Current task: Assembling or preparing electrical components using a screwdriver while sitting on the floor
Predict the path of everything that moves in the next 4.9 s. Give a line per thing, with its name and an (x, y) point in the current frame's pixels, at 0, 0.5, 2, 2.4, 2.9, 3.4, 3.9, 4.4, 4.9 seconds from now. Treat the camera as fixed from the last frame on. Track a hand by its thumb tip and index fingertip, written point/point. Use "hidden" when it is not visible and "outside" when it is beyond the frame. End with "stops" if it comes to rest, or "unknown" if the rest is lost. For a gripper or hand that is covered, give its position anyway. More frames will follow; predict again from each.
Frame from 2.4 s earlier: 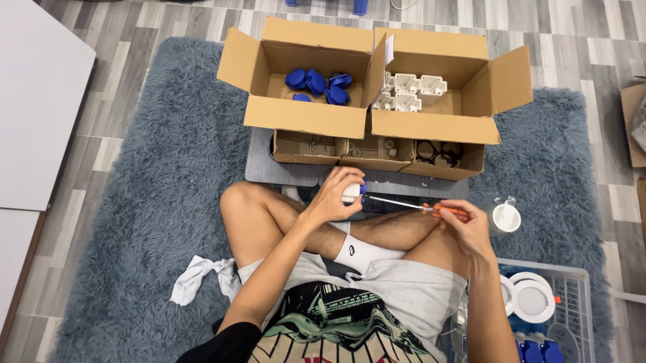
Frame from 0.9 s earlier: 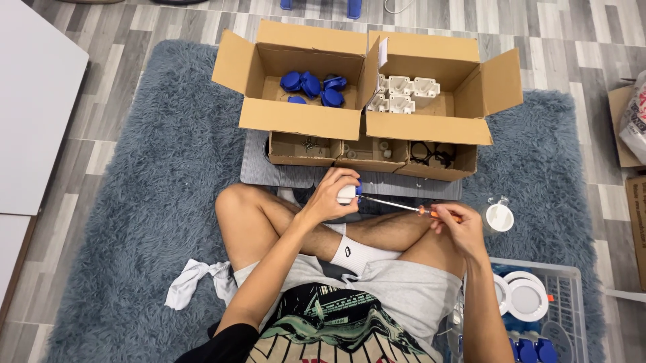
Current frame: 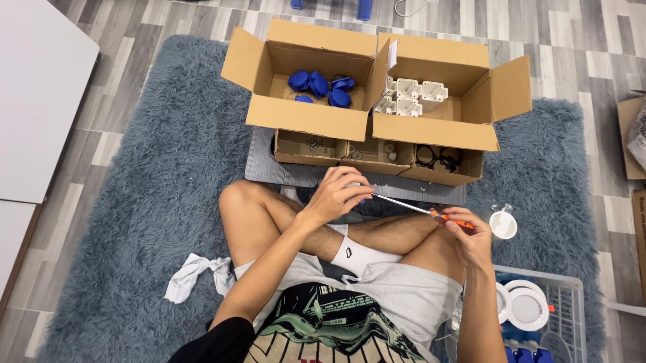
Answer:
orange-handled screwdriver: (426, 212) (429, 212) (418, 210) (417, 210) stops
blue flip-lid socket with black terminal block: (361, 197) (364, 190) (363, 182) stops
left hand: (370, 194)/(372, 190) (336, 152)/(330, 154) (364, 195)/(364, 187) (362, 193)/(362, 188) stops
right hand: (446, 221)/(447, 216) (452, 220)/(453, 215) (454, 219)/(449, 211) (454, 217)/(448, 210) (449, 217)/(445, 208) (437, 221)/(437, 211) (436, 217)/(436, 208) stops

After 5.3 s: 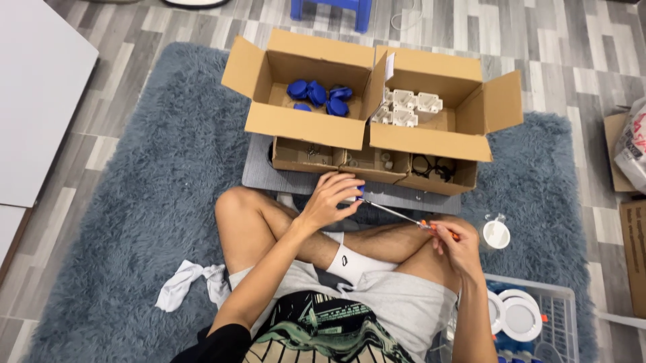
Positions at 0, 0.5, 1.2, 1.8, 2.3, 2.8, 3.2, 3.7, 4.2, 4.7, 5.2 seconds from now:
left hand: (360, 200)/(361, 194) (358, 192)/(360, 190) (342, 178)/(342, 176) (355, 201)/(362, 177) (353, 207)/(363, 196) stops
right hand: (440, 226)/(433, 220) (443, 228)/(435, 223) (445, 228)/(437, 219) (443, 232)/(439, 222) (452, 230)/(446, 224) (449, 231)/(442, 226) (446, 228)/(439, 222) (434, 231)/(430, 222) (438, 223)/(426, 219) (429, 228)/(428, 219) (429, 227)/(427, 219)

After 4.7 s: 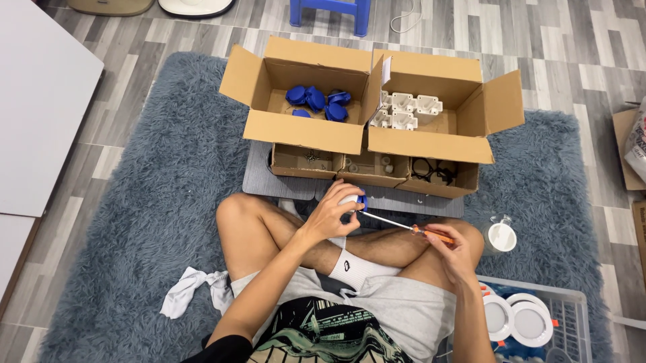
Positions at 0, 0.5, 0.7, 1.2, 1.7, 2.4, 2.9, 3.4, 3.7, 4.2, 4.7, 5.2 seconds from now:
orange-handled screwdriver: (409, 228) (411, 230) (413, 231) (418, 232) (408, 249) (364, 314) outside outside outside (340, 329) stops
blue flip-lid socket with black terminal block: (362, 202) (363, 202) (362, 201) (363, 195) (363, 198) (362, 199) (362, 197) (362, 199) (359, 193) (348, 237) (352, 260) (323, 241)
left hand: (356, 214)/(363, 209) (355, 214)/(362, 208) (358, 213)/(361, 207) (363, 208)/(367, 206) (335, 172)/(337, 171) (357, 217)/(369, 195) (348, 210)/(364, 200) (358, 212)/(370, 195) (359, 208)/(366, 191) (360, 252)/(353, 232) (361, 275)/(354, 257) (336, 255)/(317, 237)
right hand: (431, 235)/(430, 226) (432, 233)/(429, 225) (435, 234)/(431, 228) (440, 234)/(435, 227) (429, 244)/(422, 239) (385, 289)/(377, 282) (374, 332)/(368, 317) (375, 336)/(368, 323) (379, 336)/(373, 322) (373, 285)/(372, 274) (368, 248)/(360, 246) (457, 197)/(451, 195)

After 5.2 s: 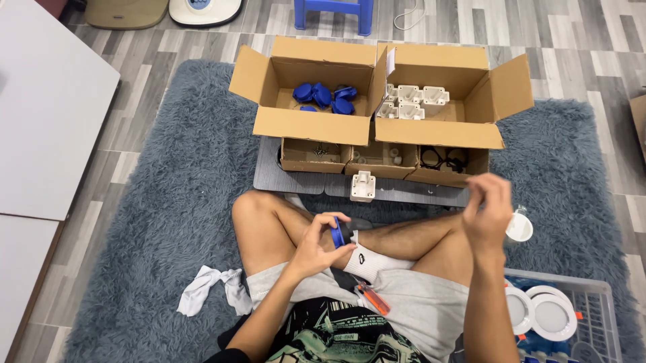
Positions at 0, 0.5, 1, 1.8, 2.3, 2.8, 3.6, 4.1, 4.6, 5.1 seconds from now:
orange-handled screwdriver: (361, 287) (361, 287) (360, 287) (389, 269) (391, 256) (391, 256) (378, 262) (373, 258) (375, 259) (373, 266)
blue flip-lid socket with black terminal block: (340, 233) (337, 229) (329, 219) (319, 224) (327, 232) (328, 234) (324, 230) (319, 225) (320, 225) (324, 226)
left hand: (354, 246)/(334, 229) (344, 237)/(329, 222) (330, 229)/(324, 209) (311, 219)/(323, 215) (335, 230)/(337, 227) (338, 229)/(337, 229) (335, 220)/(334, 225) (329, 216)/(327, 219) (333, 219)/(328, 221) (340, 221)/(334, 225)
right hand: (474, 182)/(468, 181) (434, 204)/(439, 207) (375, 305)/(378, 292) (411, 289)/(401, 274) (408, 277)/(403, 263) (405, 279)/(404, 264) (388, 281)/(384, 269) (385, 279)/(379, 267) (383, 278)/(383, 262) (386, 281)/(375, 281)

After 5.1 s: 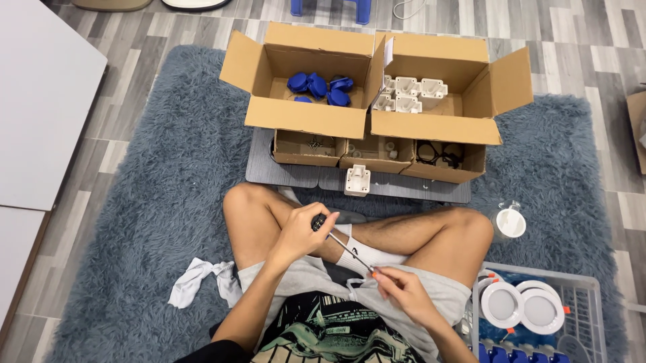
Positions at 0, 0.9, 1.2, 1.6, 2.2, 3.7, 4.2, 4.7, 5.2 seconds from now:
orange-handled screwdriver: (365, 265) (359, 264) (359, 263) (361, 263) (362, 262) (366, 280) hidden hidden hidden
blue flip-lid socket with black terminal block: (318, 222) (309, 216) (312, 216) (312, 215) (316, 216) (306, 209) (329, 222) (355, 244) (355, 253)
left hand: (335, 217)/(328, 221) (323, 209)/(319, 210) (326, 209)/(323, 212) (328, 210)/(321, 213) (327, 208)/(323, 216) (323, 213)/(313, 203) (340, 225)/(341, 215) (351, 228)/(368, 232) (344, 228)/(362, 246)
right hand: (380, 278)/(369, 278) (374, 277)/(364, 273) (373, 280)/(368, 271) (372, 279)/(372, 263) (372, 280)/(370, 266) (379, 291)/(374, 286) (376, 280)/(379, 273) (347, 259)/(359, 223) (355, 270)/(358, 239)

